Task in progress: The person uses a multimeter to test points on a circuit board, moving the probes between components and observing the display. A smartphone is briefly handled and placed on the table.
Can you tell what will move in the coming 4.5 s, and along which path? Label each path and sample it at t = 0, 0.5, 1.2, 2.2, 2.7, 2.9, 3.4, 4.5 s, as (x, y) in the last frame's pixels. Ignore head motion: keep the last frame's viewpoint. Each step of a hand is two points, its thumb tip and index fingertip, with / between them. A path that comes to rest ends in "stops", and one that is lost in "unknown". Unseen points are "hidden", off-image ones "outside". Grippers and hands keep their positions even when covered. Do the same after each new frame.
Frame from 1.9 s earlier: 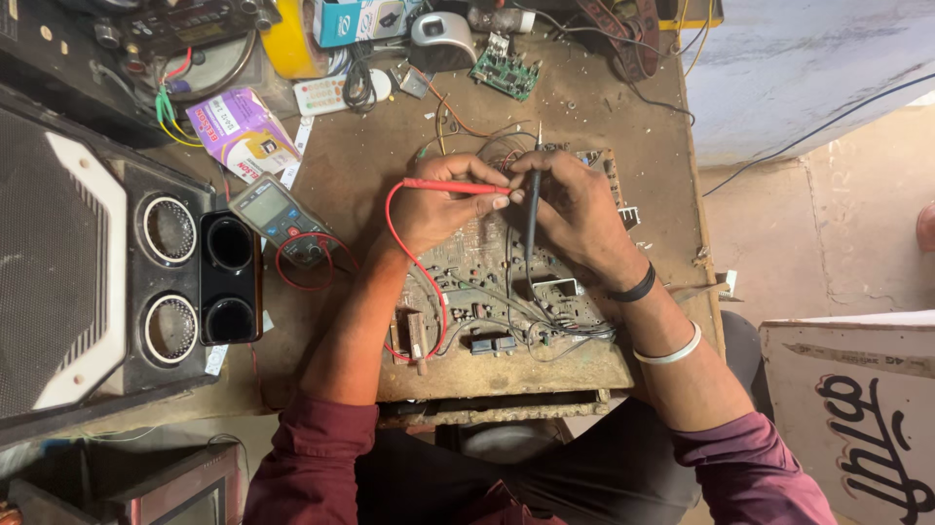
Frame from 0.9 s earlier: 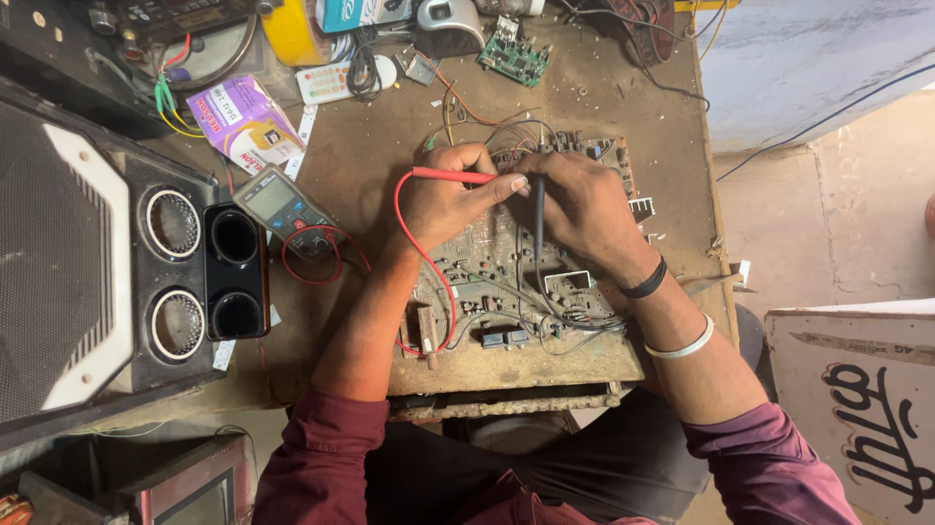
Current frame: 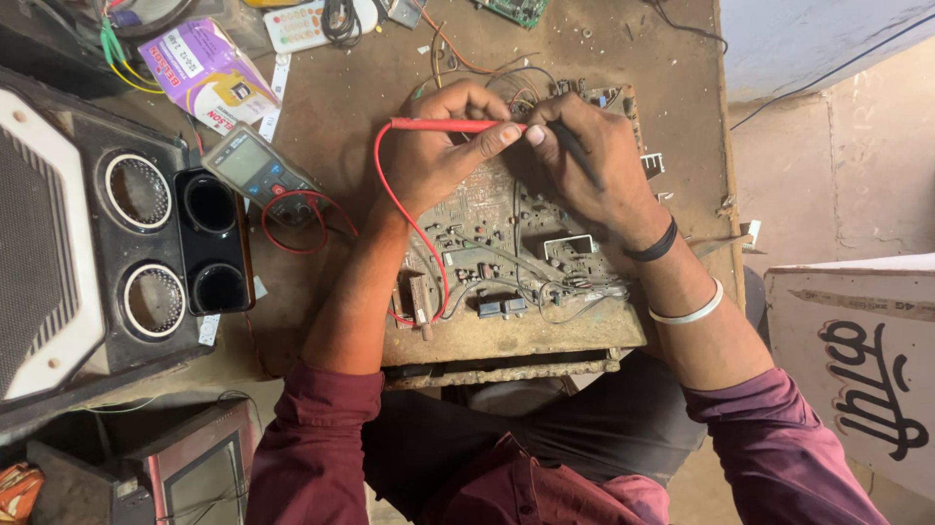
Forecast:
red multimeter probe: (450, 125) (410, 131) (420, 146) (419, 146) (419, 145) (417, 144) (419, 143) (428, 145)
black multimeter probe: (577, 152) (594, 141) (555, 159) stops
left hand: (513, 132)/(499, 129) (467, 139)/(447, 132) (449, 171)/(443, 157) (448, 169)/(440, 157) (448, 169)/(440, 158) (449, 168)/(437, 156) (447, 167)/(437, 157) (454, 170)/(443, 161)
right hand: (515, 119)/(531, 113) (539, 120)/(547, 103) (523, 173)/(525, 160) (532, 178)/(528, 164) (532, 176)/(528, 163) (533, 179)/(530, 164) (531, 176)/(528, 164) (528, 174)/(524, 161)

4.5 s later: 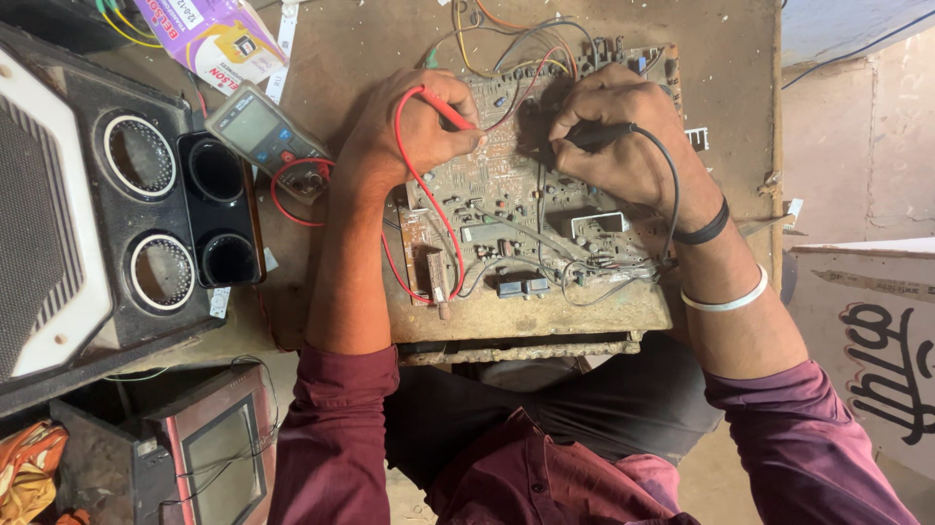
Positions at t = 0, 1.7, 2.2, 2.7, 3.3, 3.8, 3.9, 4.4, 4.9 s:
red multimeter probe: (447, 109) (415, 68) (426, 93) hidden hidden hidden hidden hidden hidden
black multimeter probe: (596, 133) hidden hidden hidden (641, 55) stops
small multi-pin IC chip: hidden hidden hidden (527, 68) (529, 84) (513, 125) (507, 125) (495, 136) (507, 132)
left hand: (475, 139)/(463, 127) (410, 79)/(417, 44) (419, 54)/(418, 27) (507, 84)/(510, 64) (505, 95)/(497, 95) (475, 44)/(464, 62) (473, 36)/(456, 57) (476, 38)/(460, 63) (478, 43)/(476, 50)

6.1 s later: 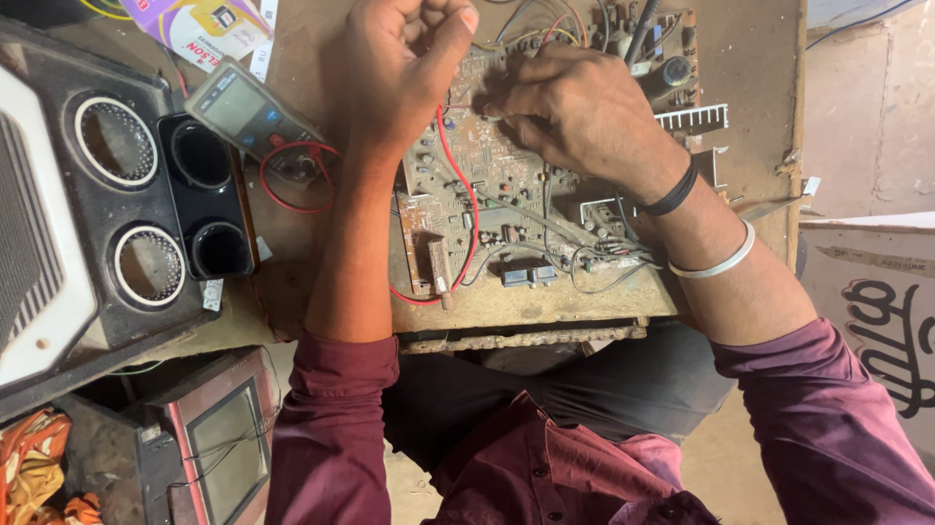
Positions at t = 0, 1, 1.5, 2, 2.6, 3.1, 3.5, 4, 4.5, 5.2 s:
right hand: (510, 124)/(484, 106) (498, 122)/(473, 104) (512, 118)/(493, 102) (503, 120)/(494, 105) (510, 115)/(497, 107) (518, 117)/(505, 106) (520, 121)/(500, 106) (525, 118)/(512, 109) (524, 115)/(506, 101) (524, 129)/(496, 114)

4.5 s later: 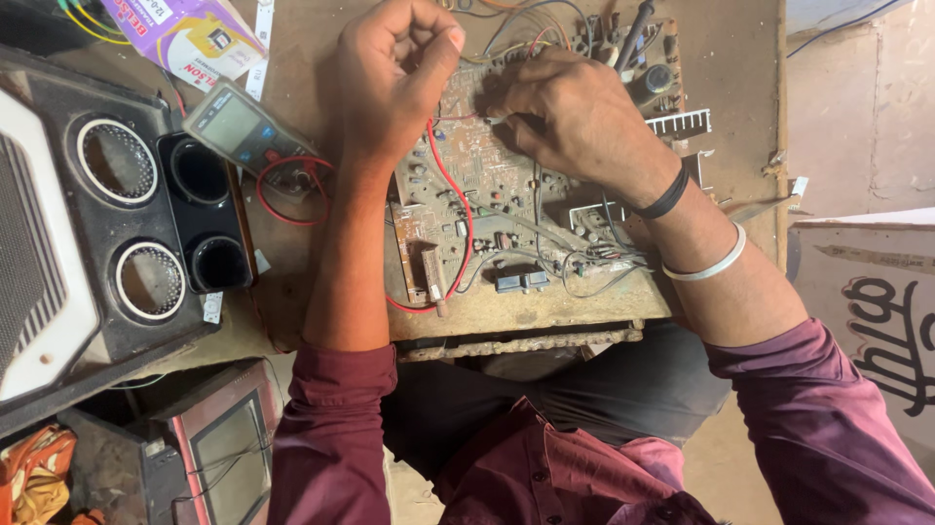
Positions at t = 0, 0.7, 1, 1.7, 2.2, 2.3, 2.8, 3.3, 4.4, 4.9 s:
small multi-pin IC chip: (495, 121) (488, 135) (484, 138) stops
right hand: (510, 122)/(492, 109) (510, 136)/(482, 122) (503, 142)/(477, 123) (501, 148)/(473, 133) (501, 151)/(481, 136) (502, 152)/(482, 135) (498, 144)/(485, 128) (500, 151)/(483, 136) (501, 154)/(476, 137) (501, 147)/(488, 131)

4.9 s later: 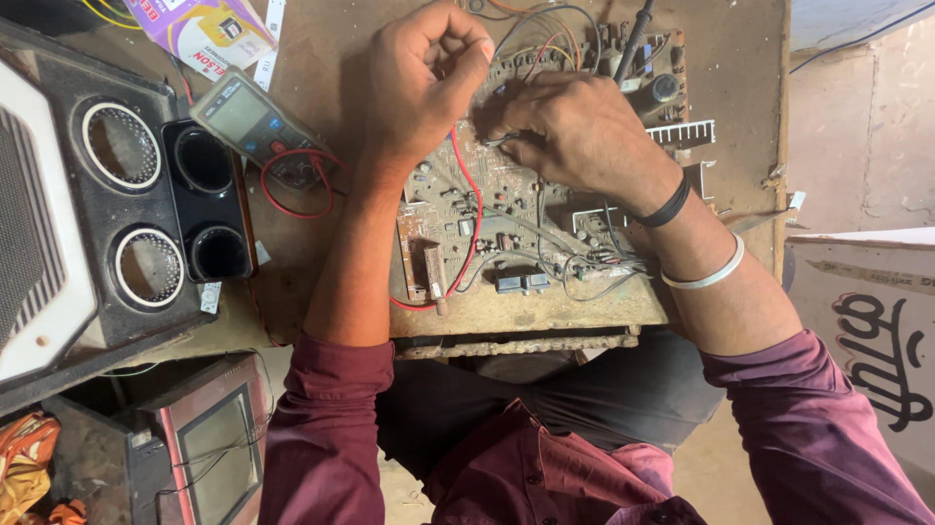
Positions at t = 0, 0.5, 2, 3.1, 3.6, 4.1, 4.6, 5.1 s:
small multi-pin IC chip: (494, 141) (495, 141) (498, 145) (495, 144) (520, 78) (523, 66) (536, 56) (537, 58)
left hand: (486, 44)/(482, 55) (488, 44)/(483, 55) (490, 47)/(486, 58) (495, 54)/(495, 60) (499, 88)/(512, 69) (510, 72)/(519, 33) (520, 77)/(506, 60) (517, 73)/(508, 62)
right hand: (513, 148)/(501, 132) (515, 149)/(498, 130) (516, 153)/(497, 135) (518, 145)/(500, 134) (540, 68)/(542, 57) (543, 75)/(542, 40) (557, 48)/(539, 32) (558, 52)/(539, 33)

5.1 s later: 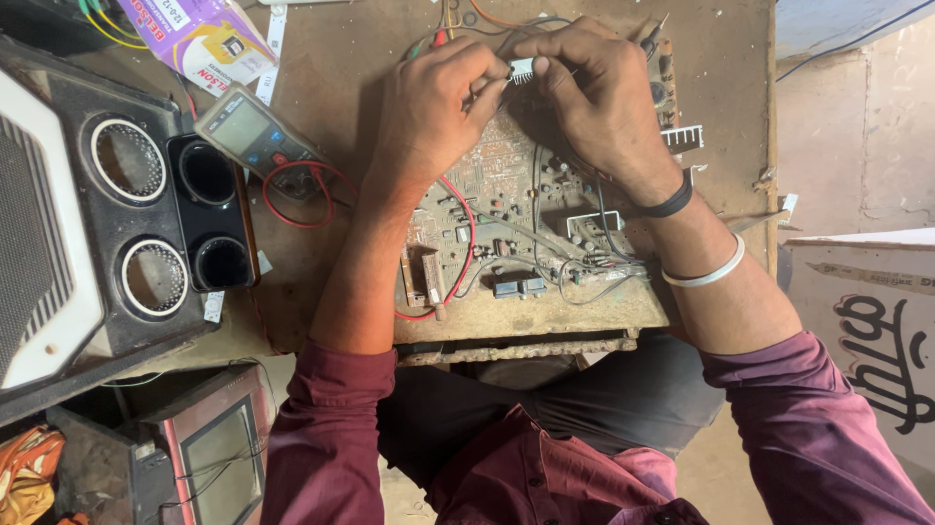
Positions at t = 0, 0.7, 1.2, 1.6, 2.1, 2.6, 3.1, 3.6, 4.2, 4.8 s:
red multimeter probe: (440, 42) (440, 42) (440, 42) (440, 42) (440, 42) (440, 42) (442, 90) stops
small multi-pin IC chip: (522, 70) (520, 69) (520, 63) (495, 131) (493, 141) stops
left hand: (503, 84)/(493, 74) (511, 101)/(493, 81) (506, 90)/(496, 78) (459, 70)/(453, 50) (465, 80)/(458, 61) (476, 83)/(444, 111) (425, 32)/(427, 122) (420, 28)/(435, 90) (420, 27)/(427, 104) (418, 26)/(424, 108)
right hand: (542, 63)/(523, 46) (532, 55)/(536, 47) (519, 76)/(523, 49) (505, 138)/(490, 104) (502, 147)/(498, 124) (503, 149)/(494, 127) (503, 148)/(495, 131) (506, 150)/(495, 133) (502, 144)/(496, 129) (505, 144)/(502, 128)

